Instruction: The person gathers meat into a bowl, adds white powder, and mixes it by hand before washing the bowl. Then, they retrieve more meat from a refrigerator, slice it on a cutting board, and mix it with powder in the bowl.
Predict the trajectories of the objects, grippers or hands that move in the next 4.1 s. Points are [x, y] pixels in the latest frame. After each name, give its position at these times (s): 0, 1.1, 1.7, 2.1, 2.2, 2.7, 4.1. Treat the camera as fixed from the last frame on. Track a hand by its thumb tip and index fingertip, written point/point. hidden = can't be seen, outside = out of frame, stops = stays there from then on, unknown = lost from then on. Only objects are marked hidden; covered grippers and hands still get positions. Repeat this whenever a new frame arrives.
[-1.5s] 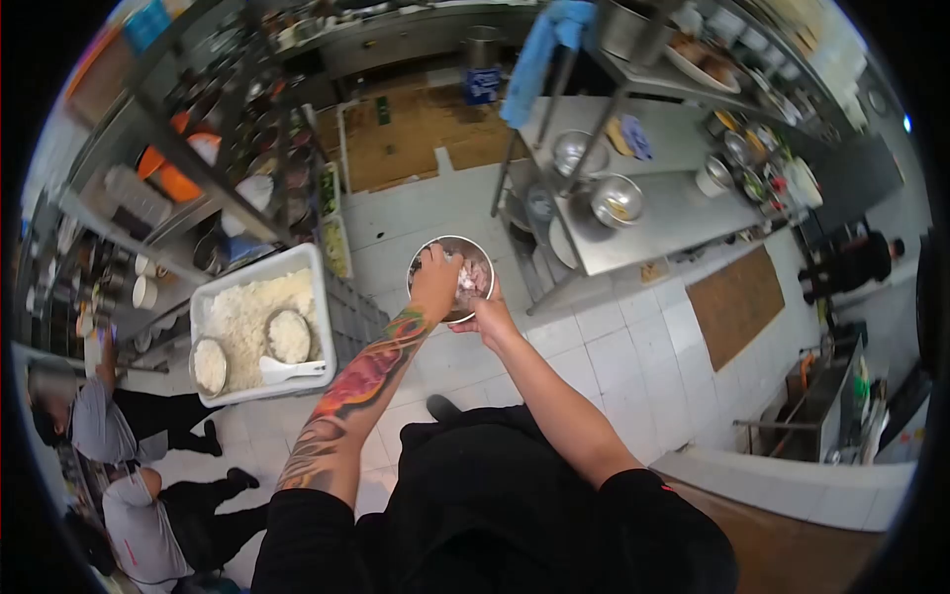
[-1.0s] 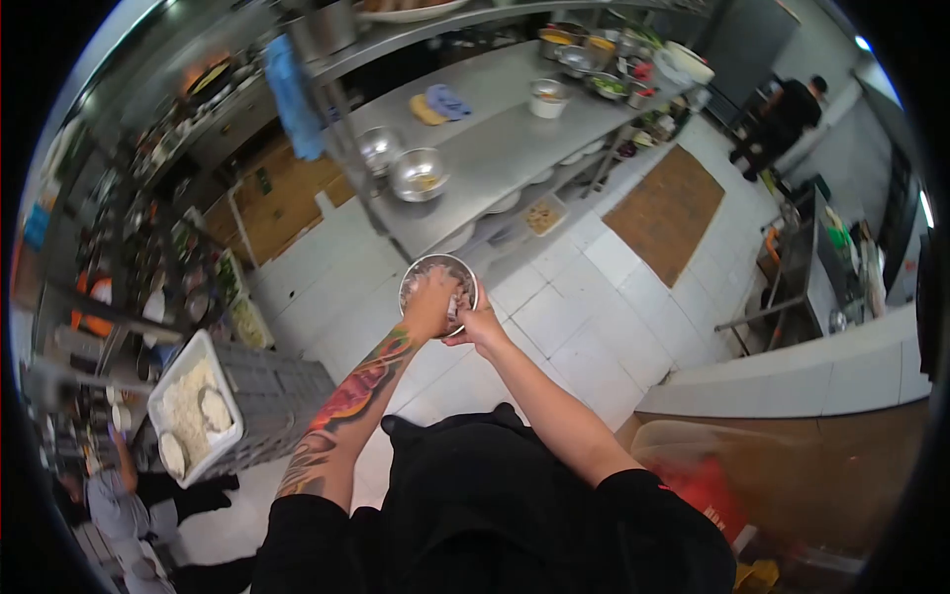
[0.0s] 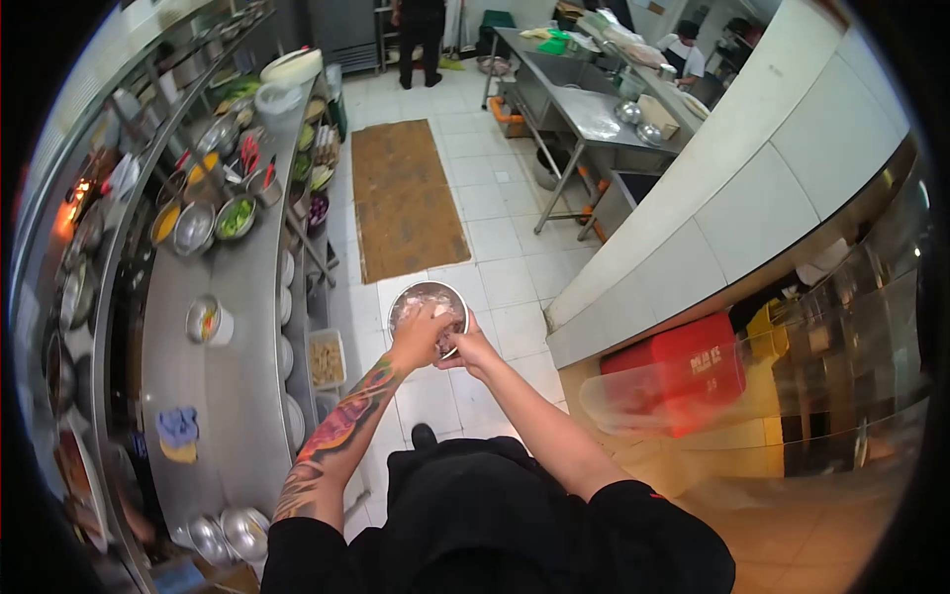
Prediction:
steel mixing bowl: [429, 319] [455, 157] [434, 107] [423, 88] [421, 83] [427, 64] [391, 81]
left hand: [435, 336]/[445, 309] [451, 170]/[470, 155] [431, 120]/[442, 104] [425, 97]/[432, 85] [424, 91]/[427, 81] [426, 69]/[434, 59] [391, 85]/[394, 77]
right hand: [444, 337]/[454, 303] [465, 163]/[471, 155] [438, 110]/[456, 108] [432, 92]/[442, 87] [430, 85]/[438, 79] [435, 69]/[441, 64] [402, 78]/[402, 73]

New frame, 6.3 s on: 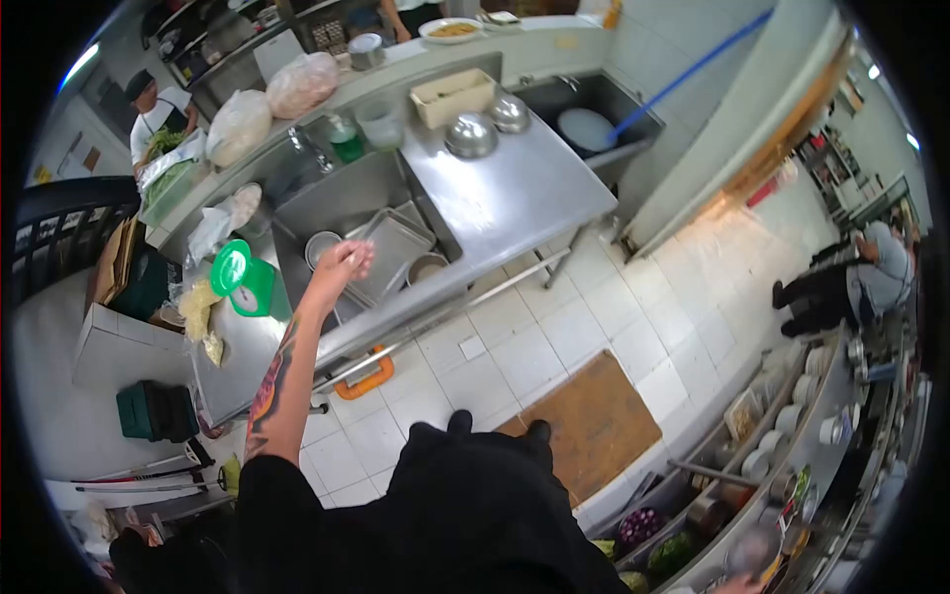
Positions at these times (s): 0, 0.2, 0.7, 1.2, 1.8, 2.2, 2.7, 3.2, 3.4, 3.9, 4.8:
steel mixing bowl: [753, 551] [725, 370] [402, 235] [367, 243] [351, 252] [344, 247] [351, 256] [347, 235] [346, 243] [355, 245] [349, 229]
small steel bowl: hidden hidden hidden hidden hidden hidden [347, 264] [335, 278] [342, 288] [339, 298] [357, 253]
left hand: [351, 246]/[358, 246] [316, 237]/[323, 237] [342, 171]/[335, 165] [335, 187]/[338, 188] [334, 177]/[336, 178] [322, 238]/[330, 243] [328, 268]/[321, 271] [321, 276]/[316, 279] [323, 283]/[318, 287] [319, 291]/[315, 295] [330, 178]/[332, 190]
right hand: [760, 547]/[772, 545] [744, 379]/[756, 369] [414, 190]/[414, 181] [366, 220]/[370, 214] [349, 216]/[347, 212] [348, 225]/[358, 224] [348, 226]/[350, 224] [347, 218]/[347, 218] [348, 227]/[351, 229] [352, 227]/[357, 225] [354, 209]/[356, 198]

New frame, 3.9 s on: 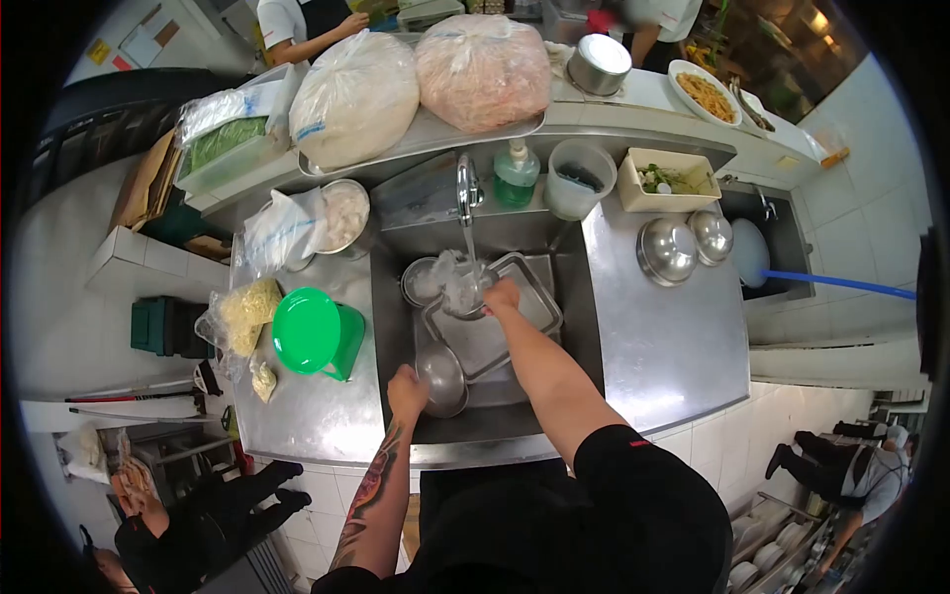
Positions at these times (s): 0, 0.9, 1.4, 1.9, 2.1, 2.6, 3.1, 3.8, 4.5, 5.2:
steel mixing bowl: [468, 290] [473, 282] [467, 292] [465, 320] [465, 320] [465, 320] [465, 320] hidden hidden hidden
small steel bowl: [439, 380] [478, 333] [478, 333] hidden hidden hidden hidden hidden hidden hidden
left hand: [421, 375]/[413, 377] [481, 233]/[477, 247] [469, 235]/[470, 240] [460, 236]/[473, 230] [457, 243]/[466, 231] [459, 230]/[469, 232] [500, 342]/[507, 352] [692, 482]/[685, 474] [777, 521]/[777, 515] [825, 536]/[826, 537]
right hand: [481, 291]/[486, 286] [500, 291]/[503, 266] [494, 285]/[487, 268] [468, 238]/[455, 240] [454, 223]/[447, 230] [468, 244]/[461, 236] [464, 357]/[464, 343] [628, 593]/[626, 591] outside [787, 557]/[786, 563]

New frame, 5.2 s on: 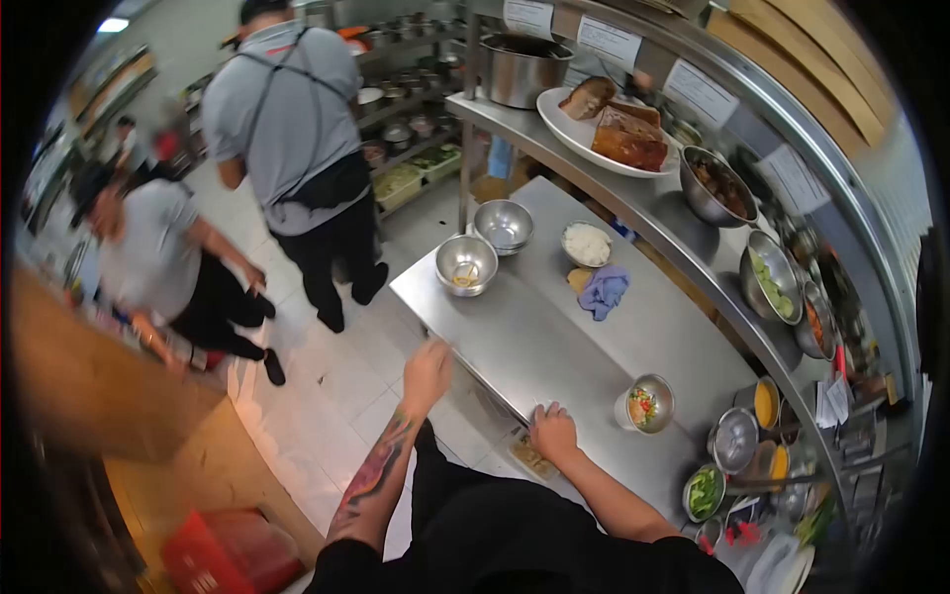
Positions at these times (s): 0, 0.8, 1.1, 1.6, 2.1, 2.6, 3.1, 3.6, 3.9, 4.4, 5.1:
shiny steel mixing bowl: [503, 226] [504, 226] [509, 215] [622, 370] [787, 588] [798, 587] [801, 588] [801, 588] [801, 588] hidden hidden
grey refrigerator door: hidden hidden hidden hidden [843, 550] [843, 550] [843, 550] [843, 550] hidden hidden [877, 458]
left hand: [448, 351]/[448, 345] [506, 194]/[503, 194] [504, 192]/[511, 189] [610, 375]/[594, 363] [798, 569]/[799, 564] [807, 568]/[806, 565] [836, 567]/[836, 560] [830, 559]/[829, 555] [828, 566]/[826, 565] unknown
right hand: [533, 427]/[544, 409] [516, 429]/[532, 425] [526, 525]/[531, 528] outside outside outside unknown

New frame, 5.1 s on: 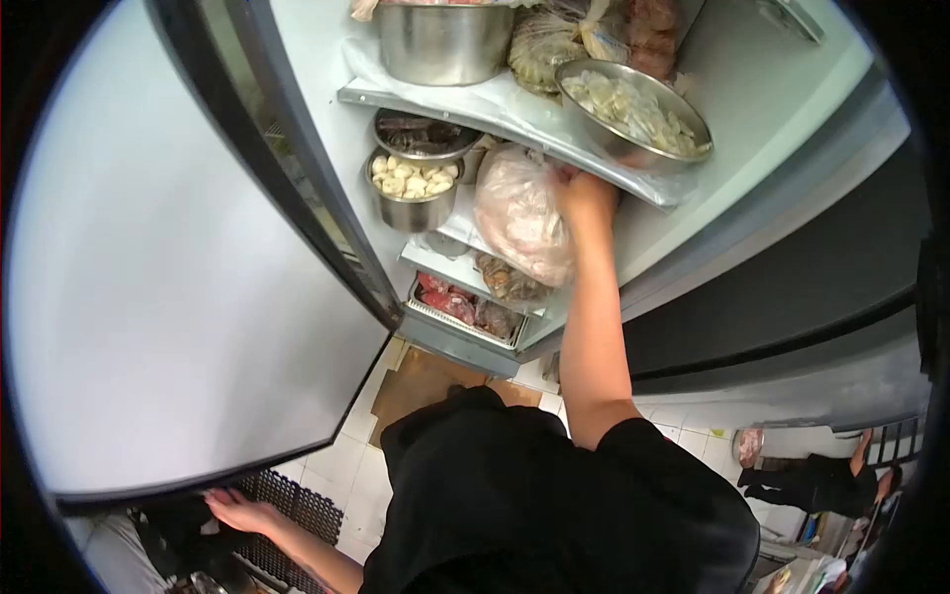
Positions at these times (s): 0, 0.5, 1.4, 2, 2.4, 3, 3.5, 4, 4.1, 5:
grey refrigerator door: [178, 282] [197, 283] [194, 279] [194, 279] [194, 279] [194, 279] [194, 279] [182, 365] [217, 386] [519, 556]
small plastic bag of pink meat: hidden hidden hidden hidden hidden hidden hidden [483, 314] [452, 399] outside
left hand: [211, 495]/[213, 488] [266, 417]/[276, 408] [549, 183]/[544, 160] [542, 185]/[541, 163] [523, 207]/[529, 188] [418, 350]/[433, 328] [311, 474]/[309, 462] [213, 476]/[217, 462] [244, 509]/[245, 488] outside
right hand: [560, 164]/[571, 160] [563, 159]/[568, 156] [585, 161]/[583, 162] [580, 156]/[577, 161] [584, 181]/[583, 173] [526, 201]/[552, 191] [556, 176]/[591, 176] [505, 302]/[470, 262] [464, 384]/[411, 357] outside

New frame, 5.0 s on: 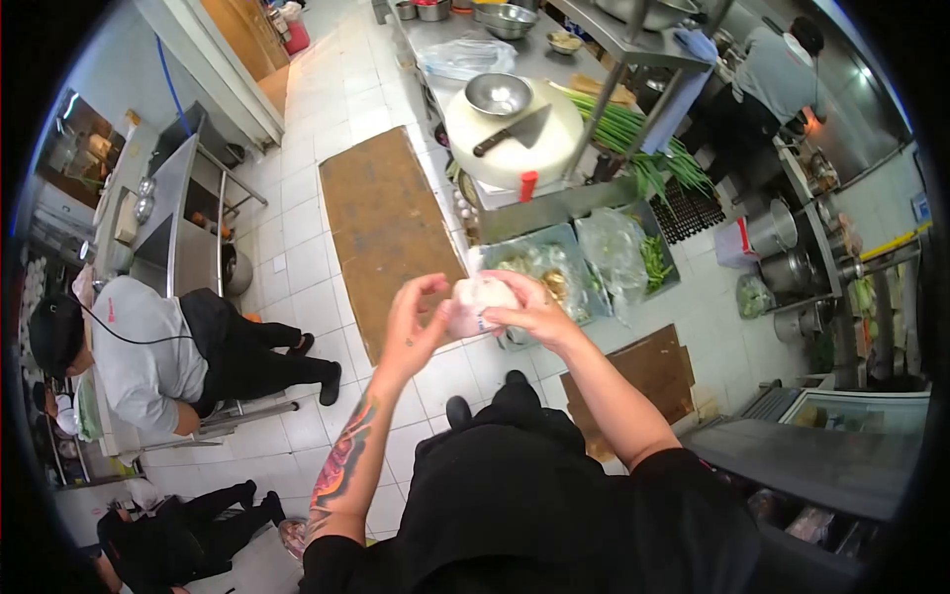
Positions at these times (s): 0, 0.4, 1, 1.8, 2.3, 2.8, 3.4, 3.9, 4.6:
shiny steel mixing bowl: [497, 97] [497, 97] [457, 83] stops
small plastic bag of pink meat: [481, 304] [341, 263] [351, 110] [511, 95] [508, 95] [508, 95] [511, 106] [462, 65] [455, 65]
cleaver with dark handle: [517, 131] [517, 131] [517, 131] [544, 124] [493, 89] [521, 108] [555, 134] stops
left hand: [454, 305]/[451, 294] [323, 257]/[317, 268] [333, 108]/[336, 121] [498, 87]/[495, 94] [479, 99]/[480, 99] [535, 79]/[550, 71] [515, 94]/[521, 90] [465, 49]/[469, 52] [458, 52]/[460, 58]
right hand: [489, 310]/[483, 273] [343, 271]/[336, 245] [482, 67]/[484, 61] [514, 119]/[529, 122] [483, 90]/[492, 98] [465, 116]/[475, 120] [521, 115]/[540, 109] [477, 66]/[482, 65] [465, 66]/[466, 64]

